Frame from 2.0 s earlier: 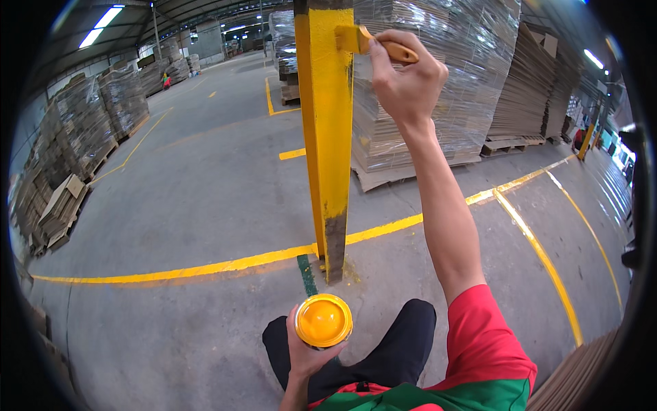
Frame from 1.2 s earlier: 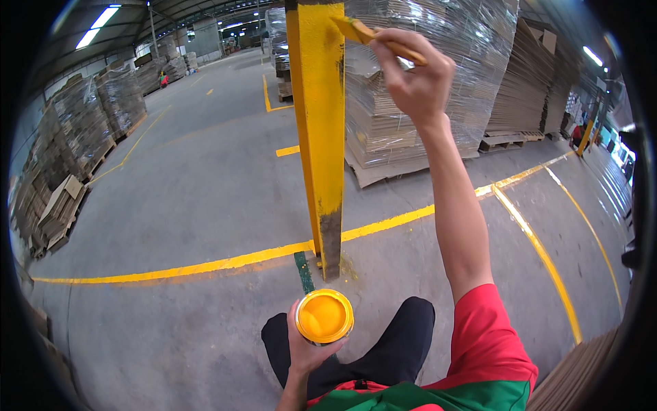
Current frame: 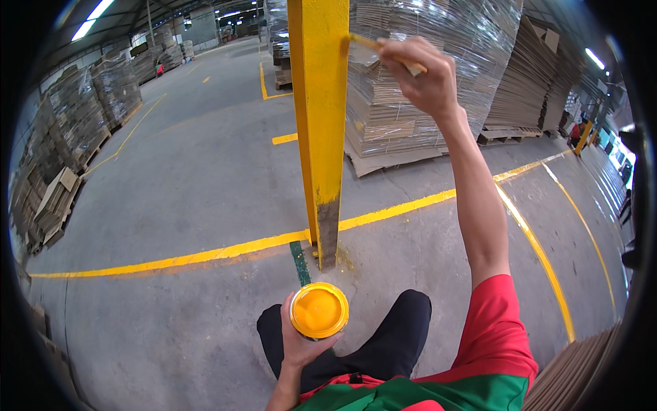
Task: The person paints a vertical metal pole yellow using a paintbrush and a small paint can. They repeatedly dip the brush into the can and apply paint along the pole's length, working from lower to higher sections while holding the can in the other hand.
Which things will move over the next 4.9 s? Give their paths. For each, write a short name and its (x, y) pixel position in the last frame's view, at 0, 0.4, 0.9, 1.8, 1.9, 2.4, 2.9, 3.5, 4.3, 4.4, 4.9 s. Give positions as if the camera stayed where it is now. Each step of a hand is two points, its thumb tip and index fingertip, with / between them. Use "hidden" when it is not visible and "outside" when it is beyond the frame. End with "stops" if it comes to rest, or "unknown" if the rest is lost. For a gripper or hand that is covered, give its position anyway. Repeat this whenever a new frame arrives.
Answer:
small can of yellow paint: (318, 311) (317, 312) (318, 315) (306, 316) (305, 316) (302, 318) (297, 318) (296, 319) (294, 319) (296, 320) (309, 319)
paintbrush with orange handle: (382, 50) (361, 133) (342, 29) (310, 10) (311, 67) (281, 38) (277, 20) (277, 11) (317, 161) (328, 107) (335, 91)
left hand: (340, 335)/(295, 295) (339, 337)/(294, 298) (340, 338)/(296, 299) (325, 340)/(285, 299) (324, 341)/(284, 299) (321, 342)/(280, 302) (317, 343)/(279, 302) unknown
right hand: (388, 63)/(383, 58) (372, 141)/(366, 142) (345, 51)/(338, 51) (300, 19)/(301, 13) (303, 61)/(308, 53) (282, 49)/(276, 44) (276, 54)/(270, 47) (274, 50)/(271, 40) (329, 170)/(318, 165) (333, 113)/(322, 110) (346, 113)/(335, 107)

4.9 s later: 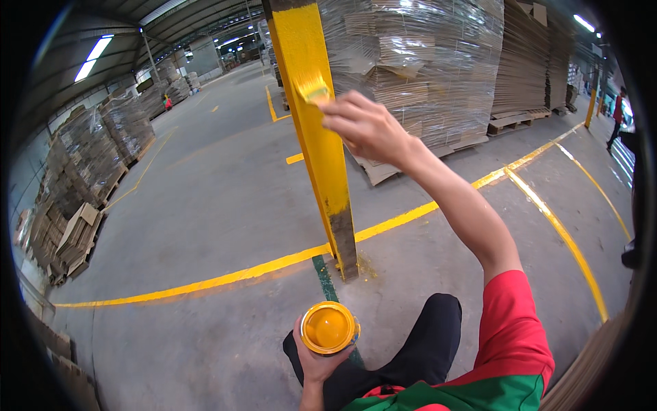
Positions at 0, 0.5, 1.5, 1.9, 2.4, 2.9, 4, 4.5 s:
small can of yellow paint: (328, 328) (342, 316) (348, 273) (339, 284) (342, 279) (351, 282) (359, 277) (357, 278)
paintbrush with orange handle: (322, 103) (324, 72) (355, 258) (343, 277) (357, 258) (362, 256) (390, 261) (389, 262)
left hand: (353, 348)/(304, 315) (362, 337)/(317, 302) (361, 294)/(329, 259) (352, 297)/(324, 264) (350, 295)/(326, 262) (366, 299)/(342, 266) (372, 297)/(343, 262) (371, 297)/(342, 263)
right hand: (337, 122)/(324, 119) (337, 93)/(326, 88) (354, 258)/(353, 247) (347, 274)/(341, 266) (357, 254)/(356, 250) (366, 252)/(366, 247) (400, 262)/(397, 257) (396, 261)/(395, 255)

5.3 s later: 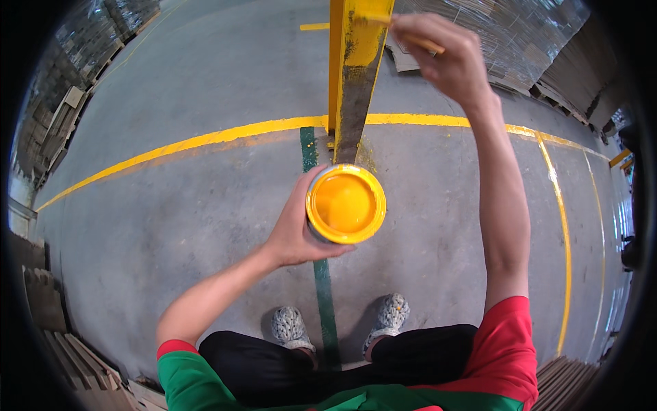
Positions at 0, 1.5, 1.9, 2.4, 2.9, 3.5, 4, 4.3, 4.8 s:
small can of yellow paint: (346, 204) (339, 227) (342, 229) (342, 228) (343, 229) (347, 230) (349, 232) (347, 229) (304, 199)
paintbrush with orange handle: (396, 27) (351, 74) (367, 31) (386, 60) (380, 116) (403, 36) (388, 42) (380, 46) (386, 135)
left hand: (349, 248)/(327, 166) (346, 277)/(317, 185) (348, 277)/(321, 186) (350, 276)/(323, 187) (350, 279)/(323, 187) (354, 278)/(330, 189) (354, 282)/(331, 188) (352, 278)/(325, 184) (316, 237)/(283, 167)
right hand: (400, 37)/(388, 26) (361, 90)/(346, 79) (376, 53)/(364, 39) (396, 75)/(382, 62) (390, 127)/(378, 117) (412, 57)/(406, 43) outside (390, 74)/(381, 63) (386, 149)/(384, 143)

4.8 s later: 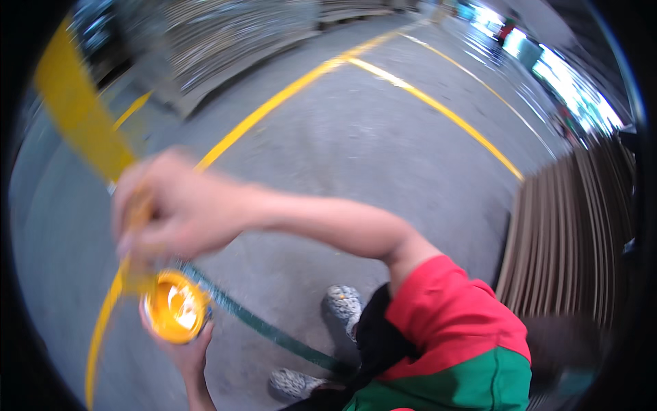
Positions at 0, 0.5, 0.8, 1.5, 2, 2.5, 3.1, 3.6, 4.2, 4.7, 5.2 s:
small can of yellow paint: (176, 306) (180, 335) (177, 331) (177, 300) (186, 284) (193, 279) (187, 276) (187, 269) (184, 268) (186, 308) (176, 308)
paintbrush with orange handle: (139, 238) (138, 327) (114, 325) (152, 279) (183, 277) (188, 244) (202, 258) (196, 247) (189, 200) (164, 194) (182, 226)
left hand: (209, 324)/(145, 296) (205, 342)/(145, 322) (201, 343)/(144, 319) (201, 304)/(144, 278) (218, 297)/(163, 273) (224, 294)/(163, 271) (217, 289)/(160, 267) (216, 283)/(159, 262) (212, 282)/(158, 263) (213, 320)/(160, 301) (206, 320)/(149, 302)
right hand: (145, 251)/(146, 243) (144, 337)/(140, 324) (123, 337)/(123, 324) (166, 285)/(164, 280) (188, 282)/(175, 273) (181, 239)/(184, 233) (223, 254)/(212, 261) (205, 238)/(199, 230) (191, 193)/(189, 180) (176, 199)/(166, 199) (199, 233)/(187, 235)

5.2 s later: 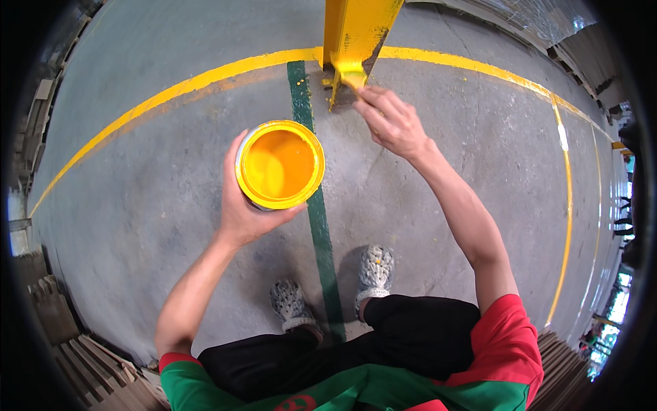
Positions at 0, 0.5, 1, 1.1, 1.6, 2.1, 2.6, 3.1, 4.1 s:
small can of yellow paint: (280, 165) (278, 166) (275, 165) (276, 166) (275, 164) (258, 160) (258, 169) (259, 179) (267, 183)
paintbrush with orange handle: (359, 88) (408, 37) (365, 101) (371, 97) (410, 32) (367, 118) (355, 115) (391, 75) (374, 105)
left hand: (302, 205)/(249, 132) (299, 208)/(246, 133) (298, 208)/(243, 131) (299, 208)/(242, 131) (300, 207)/(243, 128) (282, 204)/(222, 124) unknown
right hand: (370, 111)/(360, 102) (415, 63)/(407, 54) (381, 114)/(367, 109) (385, 107)/(369, 102) (416, 59)/(409, 50) (375, 127)/(377, 124) (354, 119)/(354, 115) (385, 103)/(386, 85) (379, 111)/(381, 101)

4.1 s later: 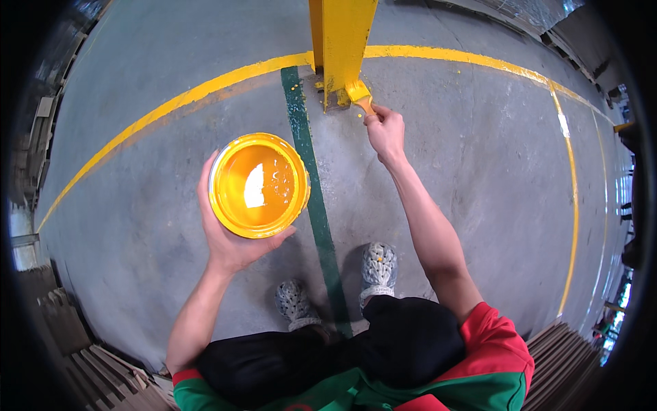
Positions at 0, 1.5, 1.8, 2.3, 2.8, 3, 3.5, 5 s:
small can of yellow paint: (259, 186) (259, 186) (258, 187) (262, 191) (257, 188) (259, 190) (258, 188) (337, 176)
paintbrush with orange handle: (365, 105) (417, 9) (389, 21) (344, 93) (346, 108) (337, 88) (341, 117) (358, 169)
left hand: (291, 232)/(219, 153) (292, 235)/(216, 150) (292, 232)/(215, 152) (295, 239)/(218, 156) (293, 237)/(214, 154) (294, 237)/(217, 155) (295, 237)/(217, 154) (344, 211)/(318, 141)
right hand: (370, 110)/(372, 100) (419, 30)/(415, 11) (395, 44)/(398, 21) (347, 102)/(346, 97) (347, 116)/(349, 100) (343, 107)/(344, 91) (344, 127)/(346, 115) (377, 178)/(367, 162)

